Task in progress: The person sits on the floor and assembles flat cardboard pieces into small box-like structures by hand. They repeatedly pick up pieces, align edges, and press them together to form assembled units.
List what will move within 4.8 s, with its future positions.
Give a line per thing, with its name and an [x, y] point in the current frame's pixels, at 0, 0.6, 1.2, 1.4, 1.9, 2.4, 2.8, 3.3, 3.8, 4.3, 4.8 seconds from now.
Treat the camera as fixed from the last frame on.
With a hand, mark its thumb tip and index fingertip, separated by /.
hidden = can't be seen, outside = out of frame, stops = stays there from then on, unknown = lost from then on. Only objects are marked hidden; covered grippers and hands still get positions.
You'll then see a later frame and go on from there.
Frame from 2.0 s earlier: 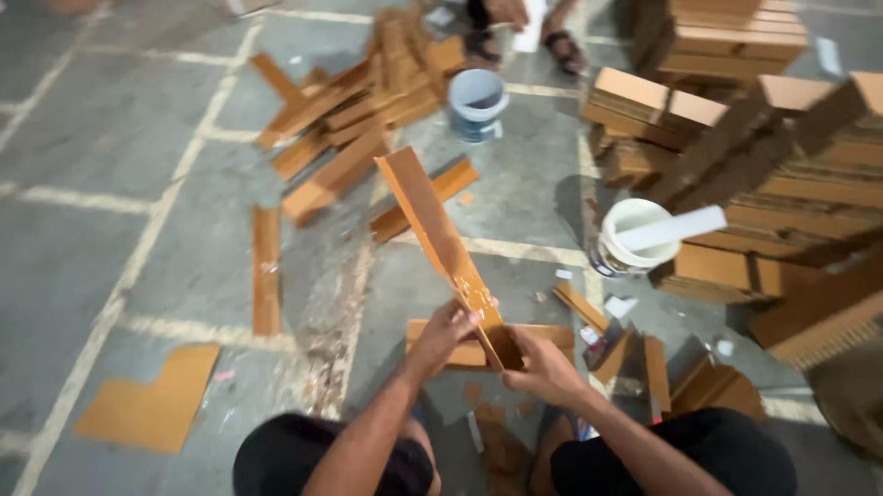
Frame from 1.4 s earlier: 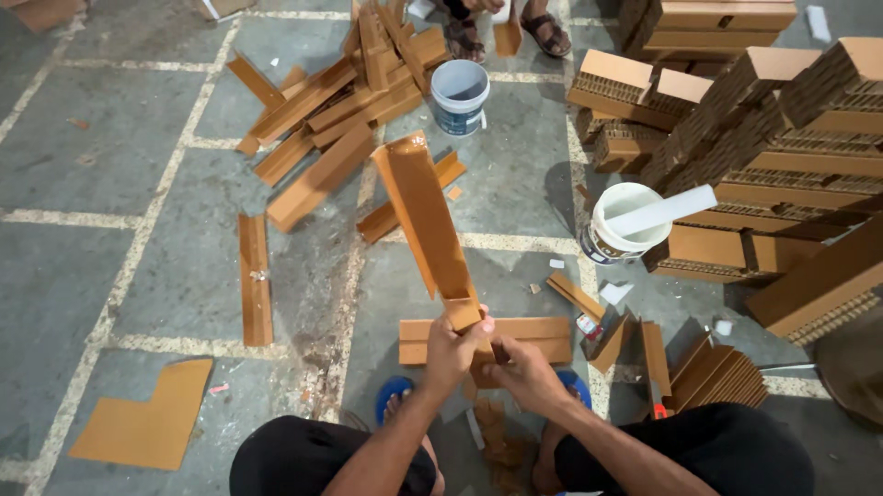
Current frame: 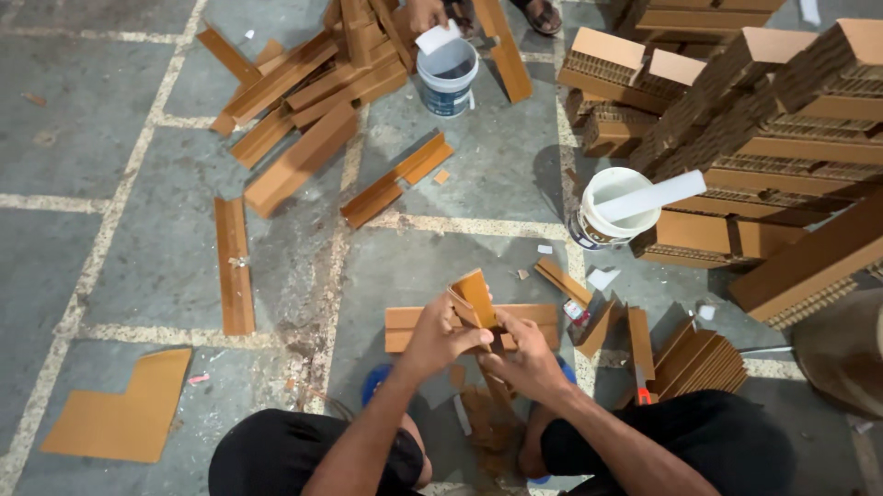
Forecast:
notched cardboard angle strip: [480, 331] [474, 328] [534, 295] [539, 297] [466, 342] [472, 354] [469, 351] [467, 347] [466, 342] [468, 352] [469, 339]
honeycomb cardboard block: [472, 328] [472, 328] [472, 328] [472, 328] [472, 328] [462, 313] [458, 304] [457, 290] [460, 285] [455, 306] [472, 299]
left hand: [491, 337]/[484, 296] [482, 318]/[482, 305] [493, 365]/[488, 308] [489, 361]/[484, 327] [428, 348]/[428, 343] [440, 361]/[441, 347] [431, 369]/[434, 337] [425, 345]/[432, 316] [425, 362]/[434, 319] [434, 366]/[432, 317] [395, 343]/[379, 342]
right hand: [485, 359]/[488, 311] [485, 346]/[479, 331] [528, 310]/[526, 290] [543, 301]/[538, 279] [512, 358]/[511, 330] [521, 368]/[515, 341] [509, 361]/[506, 335] [495, 357]/[489, 309] [495, 348]/[486, 307] [495, 368]/[489, 317] [539, 340]/[553, 328]

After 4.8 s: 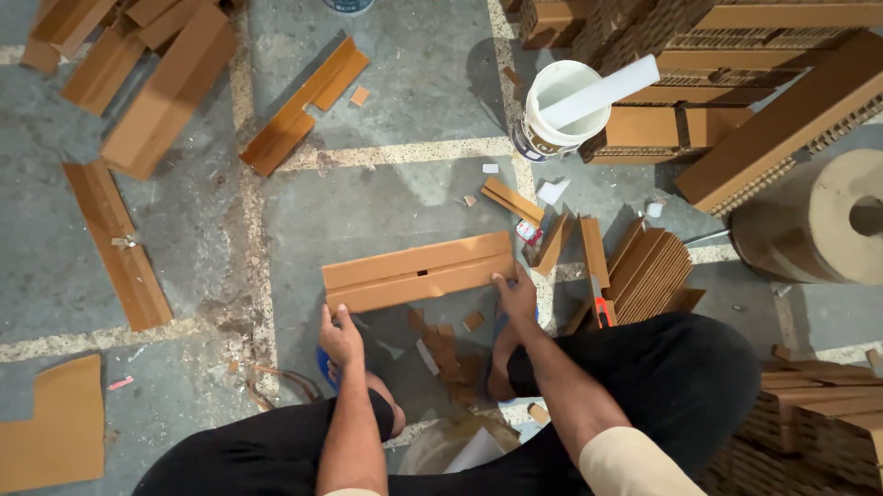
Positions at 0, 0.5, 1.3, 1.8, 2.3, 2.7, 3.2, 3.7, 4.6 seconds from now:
notched cardboard angle strip: [422, 285] [423, 292] [423, 296] [423, 298] [464, 293] [426, 294] [459, 294] [428, 299] [431, 300]
left hand: [341, 305]/[323, 305] [342, 304]/[313, 307] [403, 311]/[406, 265] [410, 322]/[404, 264] [421, 315]/[408, 267] [416, 319]/[404, 263] [412, 307]/[403, 264] [415, 320]/[402, 263] [421, 320]/[406, 264]
right hand: [495, 276]/[509, 259] [491, 279]/[525, 258] [458, 306]/[446, 252] [456, 305]/[443, 250] [405, 287]/[420, 252] [463, 260]/[473, 229] [396, 284]/[411, 248] [472, 296]/[482, 243] [464, 303]/[459, 252]

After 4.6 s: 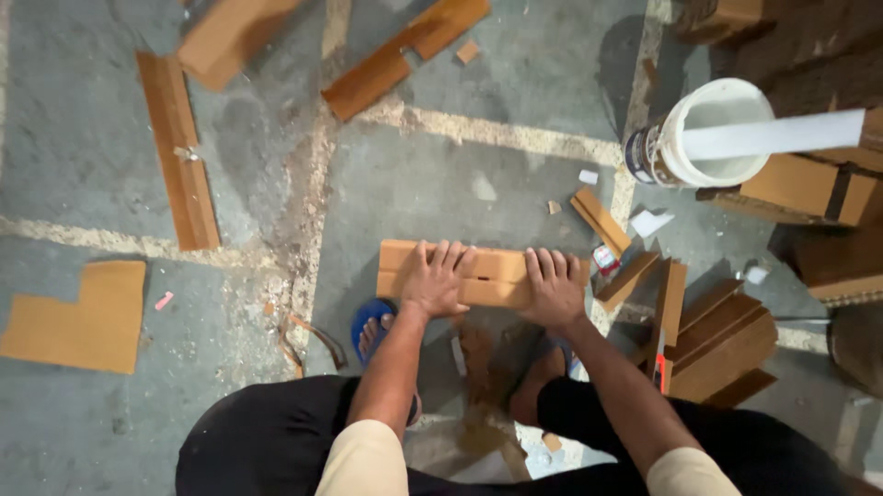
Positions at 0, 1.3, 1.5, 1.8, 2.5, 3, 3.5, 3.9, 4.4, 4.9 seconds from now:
notched cardboard angle strip: [483, 291] [465, 288] [468, 289] [493, 291] [484, 285] [476, 298] [483, 261] [487, 262] [478, 249] [478, 258]
left hand: [465, 307]/[468, 246] [409, 245]/[400, 240] [410, 243]/[401, 237] [492, 274]/[475, 234] [456, 248]/[426, 215] [347, 247]/[357, 244] [365, 253]/[374, 260] [413, 257]/[395, 242] [476, 228]/[458, 225] [415, 226]/[398, 217]
right hand: [516, 303]/[529, 249] [513, 302]/[530, 248] [513, 305]/[531, 249] [516, 304]/[529, 251] [515, 302]/[530, 247] [553, 274]/[590, 251] [601, 262]/[596, 263] [586, 261]/[599, 252] [494, 224]/[509, 207] [532, 238]/[547, 227]

